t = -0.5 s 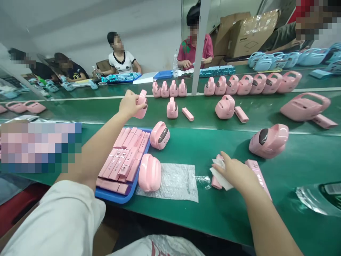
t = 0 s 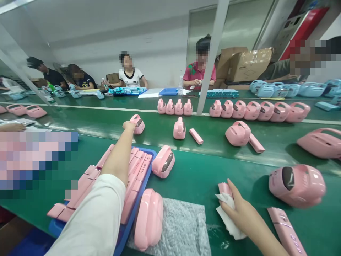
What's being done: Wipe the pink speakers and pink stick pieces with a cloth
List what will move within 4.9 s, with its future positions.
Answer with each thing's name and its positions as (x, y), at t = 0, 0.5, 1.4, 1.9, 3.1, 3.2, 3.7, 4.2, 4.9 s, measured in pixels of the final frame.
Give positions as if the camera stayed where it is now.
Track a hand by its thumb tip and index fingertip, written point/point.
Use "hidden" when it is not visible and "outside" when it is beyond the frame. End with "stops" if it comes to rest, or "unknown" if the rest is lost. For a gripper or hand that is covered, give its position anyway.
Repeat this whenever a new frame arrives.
pink speaker with handle: (140, 124) (137, 125) (147, 129) stops
pink speaker with handle: (149, 218) (149, 218) (155, 214) (170, 234) (193, 220) (191, 222) (183, 221) (189, 221) (195, 231)
pink stick piece: (224, 190) (189, 120) (157, 132) stops
white cloth: (229, 215) (187, 135) (191, 155) (217, 203) (206, 205) (205, 206) (198, 213) (198, 211) (216, 216)
right hand: (222, 198)/(226, 181) (181, 130)/(184, 128) (192, 147)/(189, 144) (219, 197)/(214, 191) unknown

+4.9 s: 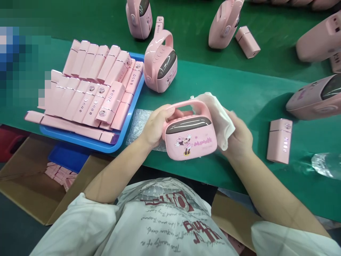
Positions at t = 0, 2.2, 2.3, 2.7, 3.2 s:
pink speaker with handle: (189, 134) (201, 132) (200, 129) (191, 117) (189, 110)
white cloth: (220, 117) hidden (209, 109) (221, 130) hidden
left hand: (176, 107)/(182, 116) (190, 158)/(198, 109) (190, 147)/(197, 108) (177, 118)/(189, 106) (181, 118)/(186, 100)

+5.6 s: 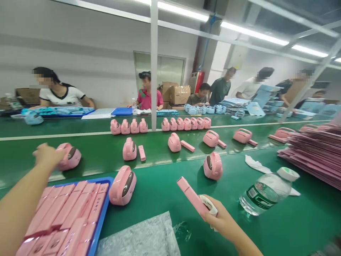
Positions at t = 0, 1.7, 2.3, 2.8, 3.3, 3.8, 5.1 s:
pink speaker with handle: (68, 156) (86, 157) (110, 158) stops
pink speaker with handle: (213, 166) (210, 169) (173, 234) (177, 243) (180, 255) outside (181, 232)
pink stick piece: (192, 197) (112, 164) stops
white cloth: (210, 207) (224, 169) (193, 201) (190, 204) (191, 207) (191, 209) (182, 197)
left hand: (78, 142)/(64, 138) (100, 145)/(96, 146) (158, 207)/(154, 194) (156, 206)/(168, 219) (158, 206)/(171, 227) (160, 208)/(171, 228) (172, 228)/(177, 210)
right hand: (197, 211)/(202, 213) (217, 167)/(220, 164) (185, 211)/(176, 190) (183, 205)/(178, 198) (186, 208)/(177, 201) (187, 210)/(177, 203) (177, 199)/(180, 207)

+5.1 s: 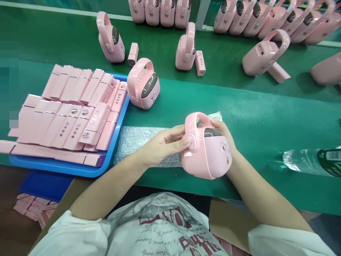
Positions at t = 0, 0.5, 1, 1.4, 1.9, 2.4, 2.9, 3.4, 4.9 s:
pink speaker with handle: (206, 148) (201, 148) (194, 150) (176, 130) (176, 138) (165, 173) stops
white cloth: (215, 117) (214, 119) (213, 121) (214, 128) (207, 130) (237, 136) (251, 203) hidden hidden
clear plastic bottle with green label: (314, 161) (314, 161) (314, 161) (314, 161) (314, 161) (314, 161) (314, 161) (314, 161) (270, 114)
left hand: (195, 140)/(205, 127) (192, 140)/(205, 129) (192, 143)/(202, 125) (181, 135)/(185, 123) (183, 153)/(178, 147) (204, 156)/(214, 136) (267, 182)/(243, 186) (195, 164)/(197, 149) (308, 172)/outside

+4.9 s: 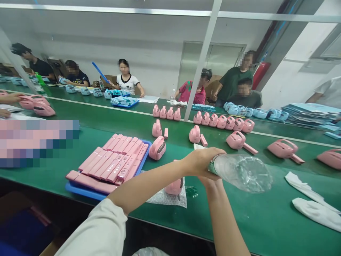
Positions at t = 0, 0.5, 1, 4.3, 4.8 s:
pink speaker with handle: (174, 185) (174, 185) (174, 185) (175, 173) (175, 173)
white cloth: hidden hidden (248, 160) (199, 173) (198, 174)
clear plastic bottle with green label: (239, 171) (235, 158) (228, 175) (253, 175) (253, 175)
left hand: (221, 179)/(226, 156) (226, 175)/(225, 150) (214, 177)/(218, 147) (172, 157)/(170, 159) (173, 158)/(171, 160)

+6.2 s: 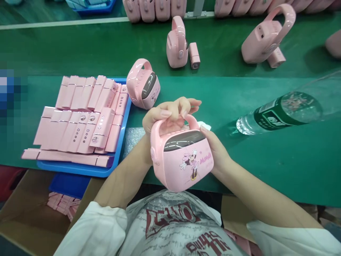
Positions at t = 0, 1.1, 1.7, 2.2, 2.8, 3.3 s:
pink speaker with handle: (182, 155) (228, 145) (221, 139) (226, 142) (147, 70) (109, 33)
white cloth: (204, 127) (271, 110) (291, 111) (300, 111) (233, 118) (219, 122)
right hand: (197, 126)/(187, 130) (295, 112)/(244, 117) outside/(308, 97) outside/(273, 99) (266, 108)/(235, 108) (237, 103)/(219, 107)

